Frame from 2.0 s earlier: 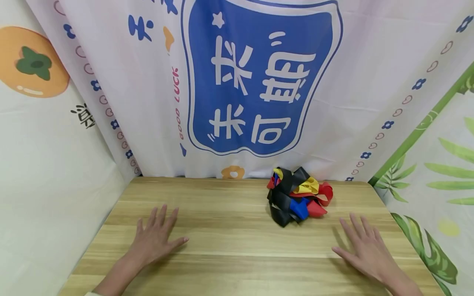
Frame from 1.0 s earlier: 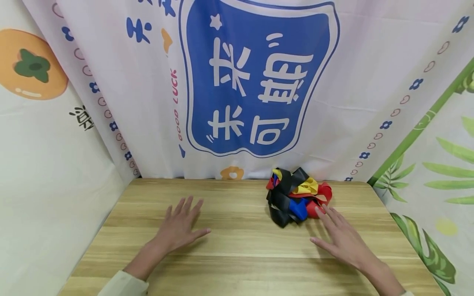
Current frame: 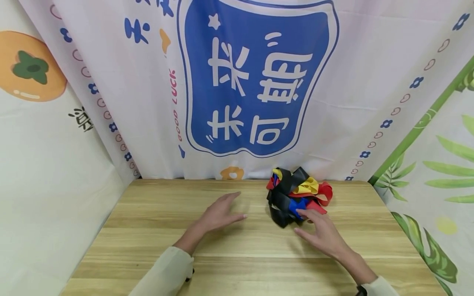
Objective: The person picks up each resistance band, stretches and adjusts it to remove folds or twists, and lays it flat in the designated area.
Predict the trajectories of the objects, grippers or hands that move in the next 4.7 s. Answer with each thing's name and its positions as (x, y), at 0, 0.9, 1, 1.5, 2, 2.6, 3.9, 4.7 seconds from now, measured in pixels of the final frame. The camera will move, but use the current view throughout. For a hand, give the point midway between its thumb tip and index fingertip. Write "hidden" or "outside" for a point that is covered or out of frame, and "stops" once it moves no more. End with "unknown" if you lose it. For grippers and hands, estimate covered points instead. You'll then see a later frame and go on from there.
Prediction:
black resistance band: (280, 210) (280, 210) (280, 210) (284, 209) (284, 210) (283, 212) (282, 205) (284, 196)
left hand: (237, 203) (261, 197) (262, 197) (268, 197) (266, 198) (262, 197) (262, 191) (270, 181)
right hand: (288, 219) (282, 219) (283, 218) (285, 215) (285, 215) (286, 216) (287, 213) (285, 209)

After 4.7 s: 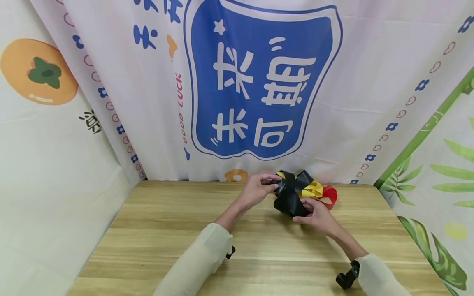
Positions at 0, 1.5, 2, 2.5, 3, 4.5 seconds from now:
black resistance band: (288, 198) (283, 201) (282, 204) (279, 202) (274, 200) (258, 200)
left hand: (274, 183) (250, 175) (248, 174) (246, 173) (242, 172) (214, 181)
right hand: (289, 211) (288, 203) (287, 208) (290, 213) (289, 224) (287, 211)

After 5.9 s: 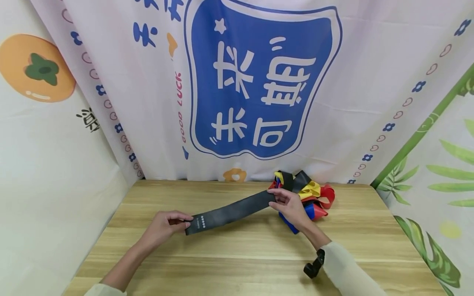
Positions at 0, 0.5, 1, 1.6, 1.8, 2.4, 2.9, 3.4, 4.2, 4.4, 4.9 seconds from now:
black resistance band: (230, 213) (221, 219) (212, 226) (204, 234) (201, 234) (194, 233) (191, 234) (191, 238) stops
left hand: (186, 222) (179, 239) (173, 252) (168, 266) (167, 270) (166, 273) (166, 277) (165, 281) (165, 283) (166, 283) (169, 277)
right hand: (261, 197) (248, 194) (235, 193) (219, 193) (215, 193) (206, 192) (199, 196) (195, 201) (195, 204) (195, 204) (200, 204)

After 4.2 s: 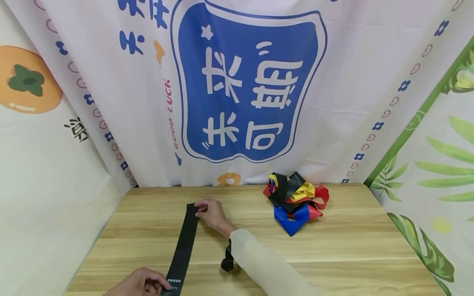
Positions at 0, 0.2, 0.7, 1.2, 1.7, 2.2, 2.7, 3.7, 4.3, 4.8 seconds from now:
left hand: (160, 293) (160, 293) (163, 287) (176, 262) (188, 245) (201, 230) (214, 218) (242, 203) (256, 197) (263, 197)
right hand: (189, 210) (190, 210) (194, 210) (201, 208) (217, 202) (240, 197) (262, 190) (287, 178) stops

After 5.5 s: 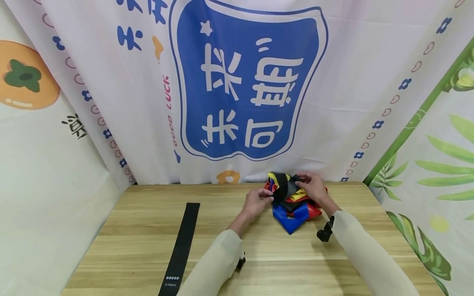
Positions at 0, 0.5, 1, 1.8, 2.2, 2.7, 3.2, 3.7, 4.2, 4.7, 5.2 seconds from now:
black resistance band: (285, 187) (281, 189) (276, 190) (273, 190) (271, 191) (270, 188) (272, 188) (272, 189) (272, 189) (269, 188) (267, 185)
left hand: (266, 197) (260, 195) (256, 195) (247, 195) (245, 195) (243, 194) (244, 194) (244, 196) (246, 197) (243, 196) (236, 191)
right hand: (289, 179) (287, 182) (282, 187) (281, 187) (282, 180) (283, 176) (285, 175) (284, 172) (281, 175) (280, 178) (284, 176)

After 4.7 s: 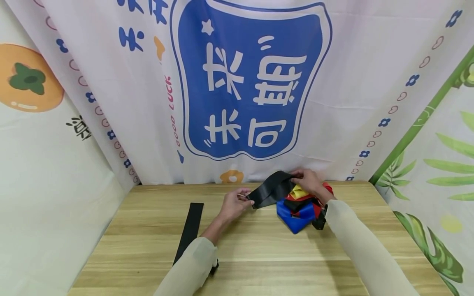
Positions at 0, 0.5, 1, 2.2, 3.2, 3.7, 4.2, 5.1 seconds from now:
left hand: (247, 196) (240, 191) (240, 194) (241, 195) (233, 187) (230, 183) (230, 184) (232, 191)
right hand: (284, 178) (288, 176) (287, 178) (290, 178) (292, 188) (291, 186) (294, 184) (295, 180)

